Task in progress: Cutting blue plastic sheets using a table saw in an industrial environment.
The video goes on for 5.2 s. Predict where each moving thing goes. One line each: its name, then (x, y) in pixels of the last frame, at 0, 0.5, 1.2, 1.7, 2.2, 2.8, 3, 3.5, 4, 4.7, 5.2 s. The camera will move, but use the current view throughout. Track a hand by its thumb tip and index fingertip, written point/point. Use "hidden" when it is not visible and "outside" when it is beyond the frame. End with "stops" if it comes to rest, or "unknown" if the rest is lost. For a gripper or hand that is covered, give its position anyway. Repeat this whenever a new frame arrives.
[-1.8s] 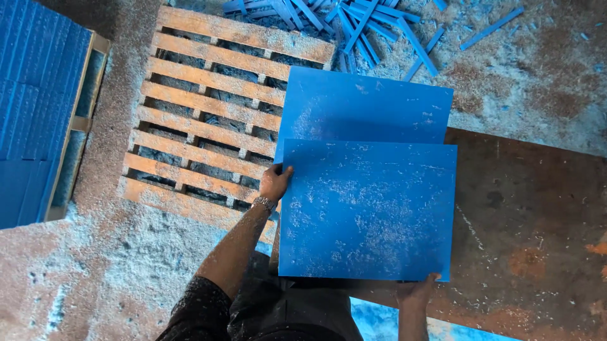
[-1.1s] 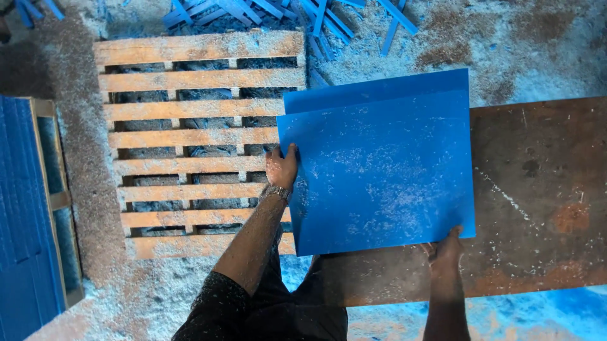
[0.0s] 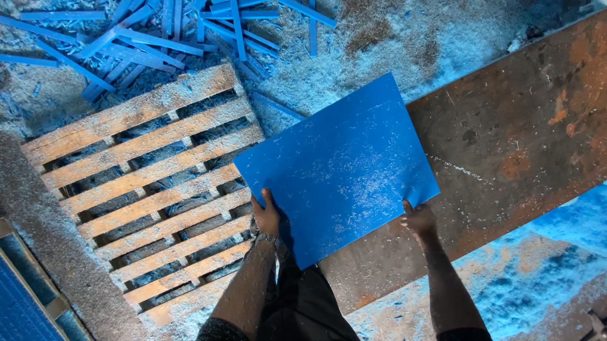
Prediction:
short blue plastic sheet: (339, 170) (329, 178) (337, 204) (209, 251) (87, 306) outside outside outside outside outside outside
left hand: (264, 188)/(252, 193) (258, 183)/(255, 196) (252, 214)/(254, 224) (148, 286)/(177, 273) outside outside outside outside outside outside outside
right hand: (409, 202)/(419, 208) (407, 160)/(411, 169) (423, 160)/(420, 161) unknown

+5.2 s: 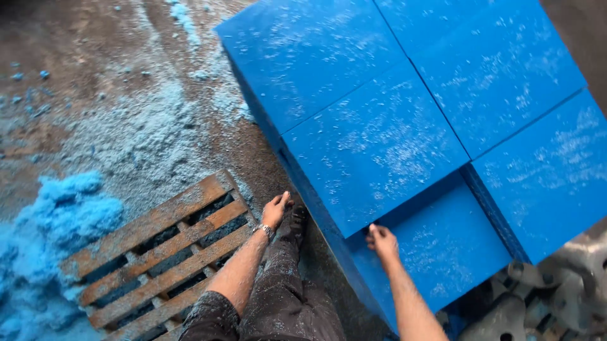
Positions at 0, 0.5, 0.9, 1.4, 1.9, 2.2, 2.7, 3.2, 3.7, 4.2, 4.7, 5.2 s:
left hand: (290, 194)/(288, 199) outside outside outside outside outside outside outside outside outside outside outside
right hand: (374, 228)/(376, 233) (310, 194)/(316, 200) (279, 257)/(284, 255) outside outside outside unknown

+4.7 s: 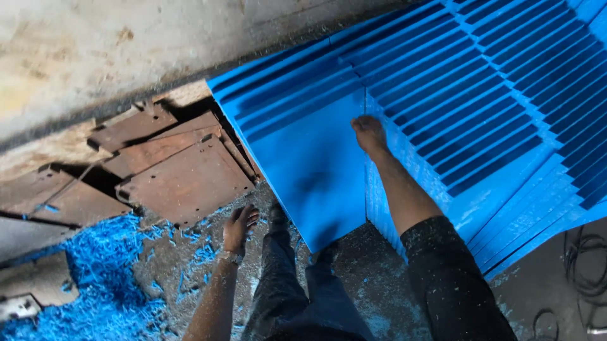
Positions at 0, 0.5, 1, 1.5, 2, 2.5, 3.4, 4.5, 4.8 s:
long blue plastic sheet: (315, 170) (327, 156) (322, 150) (328, 170) (389, 226) (387, 269) outside outside outside
left hand: (249, 204)/(249, 207) (267, 140)/(262, 144) (259, 149)/(248, 154) (259, 188)/(255, 189) (333, 258)/(339, 250) outside/(370, 337) outside outside outside
right hand: (352, 120)/(356, 124) (373, 81)/(387, 75) (350, 86)/(362, 79) (379, 119)/(381, 104) (439, 204)/(443, 201) (404, 242)/(409, 246) unknown

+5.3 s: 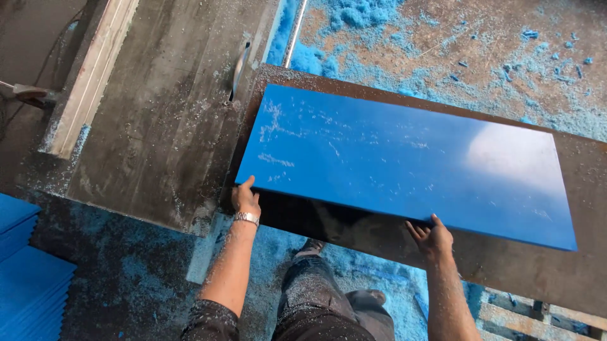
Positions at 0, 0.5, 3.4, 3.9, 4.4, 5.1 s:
long blue plastic sheet: (408, 163) outside outside outside outside outside
left hand: (252, 175)/(236, 186) (353, 227)/(350, 225) (416, 167)/(422, 168) (328, 159)/(334, 155) (182, 177)/(193, 174) (114, 289)/(113, 272)
right hand: (436, 215)/(430, 222) (439, 282)/(429, 286) unknown

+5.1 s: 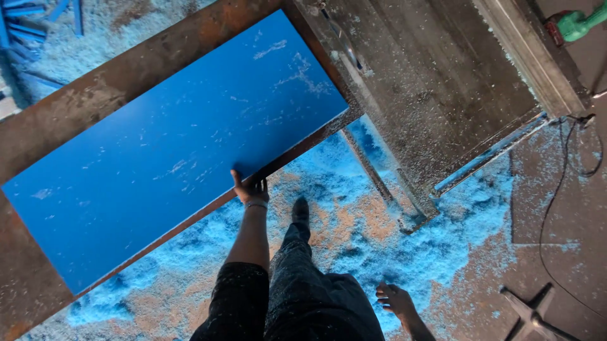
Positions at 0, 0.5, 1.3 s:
long blue plastic sheet: (175, 152) (185, 169) (283, 179)
left hand: (230, 173)/(254, 169) (240, 187)/(250, 183) (326, 190)/(323, 162)
right hand: (383, 283)/(378, 293) (394, 237)/(391, 245) (332, 167)/(321, 153)

